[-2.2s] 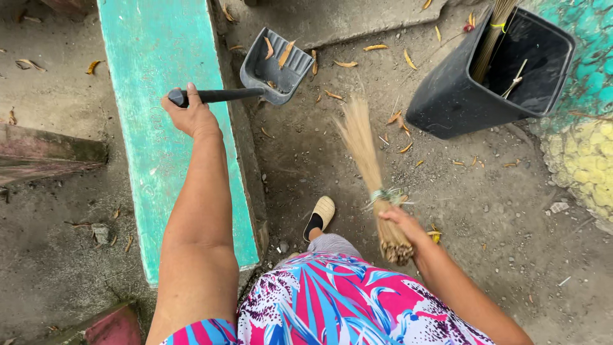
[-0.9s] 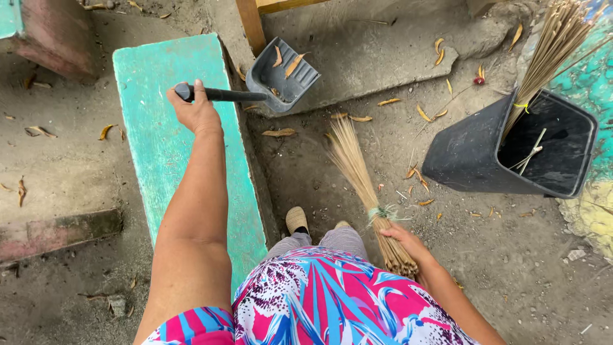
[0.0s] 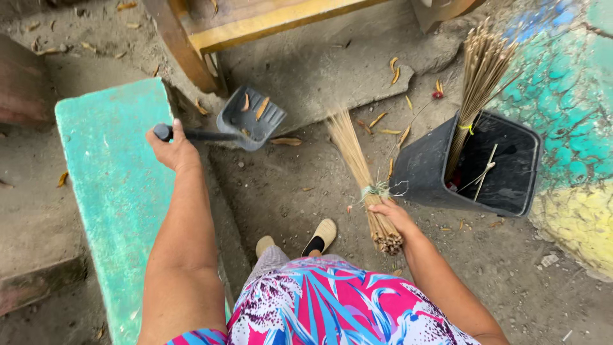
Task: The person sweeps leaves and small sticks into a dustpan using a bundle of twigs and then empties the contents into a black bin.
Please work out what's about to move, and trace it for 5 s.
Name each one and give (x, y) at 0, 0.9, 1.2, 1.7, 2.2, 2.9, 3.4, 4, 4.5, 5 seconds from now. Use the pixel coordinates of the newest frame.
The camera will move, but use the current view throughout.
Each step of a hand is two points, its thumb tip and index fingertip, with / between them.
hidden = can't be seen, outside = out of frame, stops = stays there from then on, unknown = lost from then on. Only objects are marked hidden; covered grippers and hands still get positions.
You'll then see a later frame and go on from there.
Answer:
dark gray long-handled dustpan: (248, 121) (268, 71) (262, 72) (262, 84) (273, 86) (314, 42) (307, 33) (275, 101) (276, 167) (289, 207)
twig broom tied with green string: (365, 182) (381, 105) (417, 71) (364, 65) outside outside outside (322, 0) outside (379, 71)
left hand: (176, 121)/(163, 128) (208, 66)/(199, 71) (217, 64)/(206, 67) (215, 81)/(205, 87) (230, 82)/(218, 87) (265, 30)/(252, 36) (253, 37)/(242, 41) (245, 123)/(238, 134) (248, 198)/(244, 210) (272, 242)/(268, 254)
right hand: (371, 205)/(372, 195) (384, 133)/(385, 128) (429, 98)/(430, 89) (404, 74)/(392, 67) outside (584, 15)/outside outside (369, 21)/(346, 2) outside (423, 62)/(403, 55)

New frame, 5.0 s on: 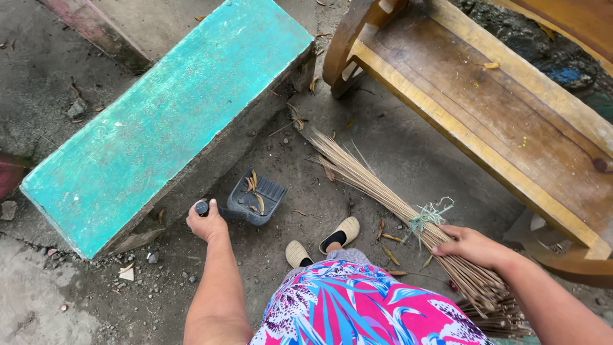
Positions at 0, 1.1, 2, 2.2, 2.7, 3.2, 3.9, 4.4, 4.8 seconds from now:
dark gray long-handled dustpan: (254, 200) (265, 189) (254, 232) (249, 249) (218, 289) (211, 316) (218, 265) (212, 263) (219, 306)
twig broom tied with green string: (407, 215) (386, 141) (334, 149) (347, 175) (343, 233) (315, 243) (294, 148) (282, 137) (259, 164)
left hand: (214, 202)/(203, 203) (233, 214)/(219, 217) (223, 273)/(212, 282) (213, 293)/(203, 303) (190, 329)/(179, 340) outside (185, 321)/(181, 336) (201, 325)/(199, 340) outside
right hand: (435, 250)/(436, 228) (417, 166)/(412, 156) (349, 170)/(348, 156) (374, 188)/(368, 177) (373, 243)/(368, 238) (335, 255)/(329, 243) (307, 161)/(310, 155) (295, 148)/(300, 146) (289, 162)/(283, 153)

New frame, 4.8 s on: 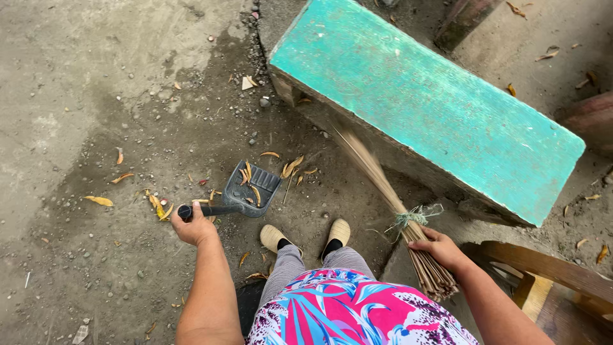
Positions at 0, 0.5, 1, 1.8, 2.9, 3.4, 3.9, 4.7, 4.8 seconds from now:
dark gray long-handled dustpan: (249, 192) (204, 203) (181, 210) (178, 185) (137, 218) (169, 243) (159, 265) (176, 240) (191, 237)
twig broom tied with green string: (397, 207) (306, 185) (290, 200) (253, 132) (291, 109) (248, 129) (274, 216) (206, 117) (198, 125)
left hand: (197, 204)/(184, 209) (159, 222)/(146, 229) (136, 238)/(125, 246) (125, 218)/(114, 226) (158, 273)/(156, 284) (196, 299)/(197, 310) (191, 320)/(193, 333) (199, 293)/(200, 306) (217, 290)/(219, 302)
right hand: (410, 242)/(412, 229) (324, 207)/(328, 198) (284, 209)/(284, 219) (261, 144)/(266, 147) (306, 78)/(310, 89) (259, 105)/(255, 110) (269, 203)/(282, 200) (210, 96)/(220, 100) (213, 93)/(209, 99)

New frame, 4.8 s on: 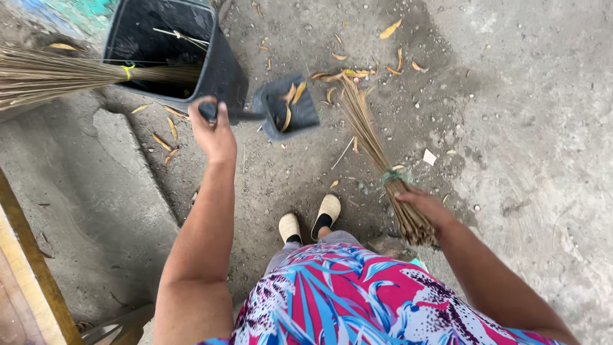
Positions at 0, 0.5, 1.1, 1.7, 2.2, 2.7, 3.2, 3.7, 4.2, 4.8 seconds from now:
dark gray long-handled dustpan: (284, 108) (220, 184) (109, 220) (27, 177) (32, 185) (45, 221) (43, 249) (63, 241) (39, 242) (82, 251)
twig broom tied with green string: (383, 166) (354, 160) (160, 211) (88, 122) (78, 118) (195, 175) (174, 230) (255, 226) (244, 230) (192, 222)
left hand: (223, 105)/(212, 102) (163, 198)/(153, 199) (44, 240)/(31, 243) outside (2, 227)/outside (13, 252)/outside outside (9, 269)/outside outside (13, 289)/outside
right hand: (402, 198)/(401, 188) (367, 178)/(362, 181) (180, 214)/(181, 227) (98, 150)/(114, 128) (102, 144)/(112, 130) (226, 200)/(222, 178) (203, 261)/(202, 235) (271, 269)/(273, 236) (263, 241)/(283, 245) (219, 257)/(220, 222)

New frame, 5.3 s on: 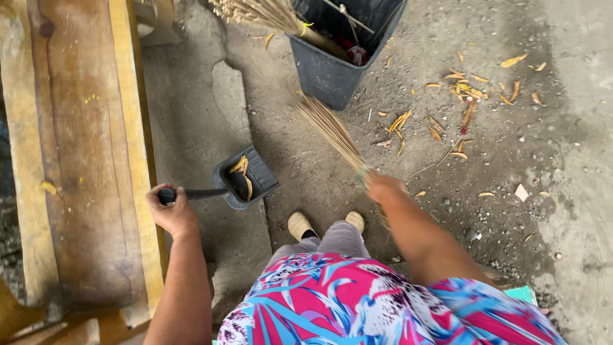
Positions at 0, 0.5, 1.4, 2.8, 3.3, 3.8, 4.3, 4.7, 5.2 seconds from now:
dark gray long-handled dustpan: (242, 179) (285, 158) (345, 140) (455, 45) (466, 21) (484, 53) (521, 83) (552, 76) (581, 50)
twig broom tied with green string: (356, 163) (438, 205) (443, 156) (504, 226) (530, 60) (549, 209) outside outside outside
left hand: (181, 189)/(167, 187) (237, 152)/(228, 146) (303, 134)/(296, 127) (428, 26)/(427, 14) outside (466, 9)/outside (505, 29)/(503, 18) (538, 29)/(534, 17) (570, 7)/outside
right hand: (372, 190)/(372, 171) (447, 250)/(453, 222) (487, 192)/(468, 171) (491, 226)/(479, 229) (520, 68)/(504, 74) (540, 193)/(528, 195) outside/(600, 216) (598, 186)/(579, 191) outside

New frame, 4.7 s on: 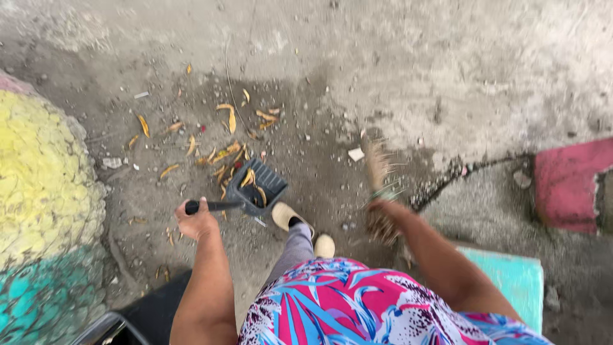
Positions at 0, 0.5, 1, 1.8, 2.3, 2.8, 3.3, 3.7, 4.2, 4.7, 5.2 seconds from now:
dark gray long-handled dustpan: (254, 189) (239, 159) (222, 154) (240, 243) (243, 252) (245, 254) (221, 235) (222, 227) (224, 233) (245, 249) (277, 280)
twig broom tied with green string: (378, 187) (386, 134) (312, 125) (280, 93) (304, 111) (308, 171) (258, 55) (243, 126) (209, 107) (288, 159) (306, 185)
left hand: (203, 199)/(191, 202) (193, 167)/(179, 166) (186, 177)/(169, 180) (235, 284)/(224, 298) (248, 277)/(243, 289) (239, 259)/(232, 268) (217, 250)/(213, 258) (228, 237)/(220, 247) (235, 234)/(227, 245) (241, 263)/(236, 273) (293, 296)/(290, 307)
right hand: (368, 204)/(368, 213) (394, 152)/(399, 160) (338, 129)/(340, 133) (293, 105)/(297, 99) (336, 110)/(330, 105) (342, 166)/(333, 156) (269, 63)/(282, 66) (273, 128)/(266, 127) (238, 111)/(229, 103) (324, 135)/(304, 132) (338, 184)/(324, 175)

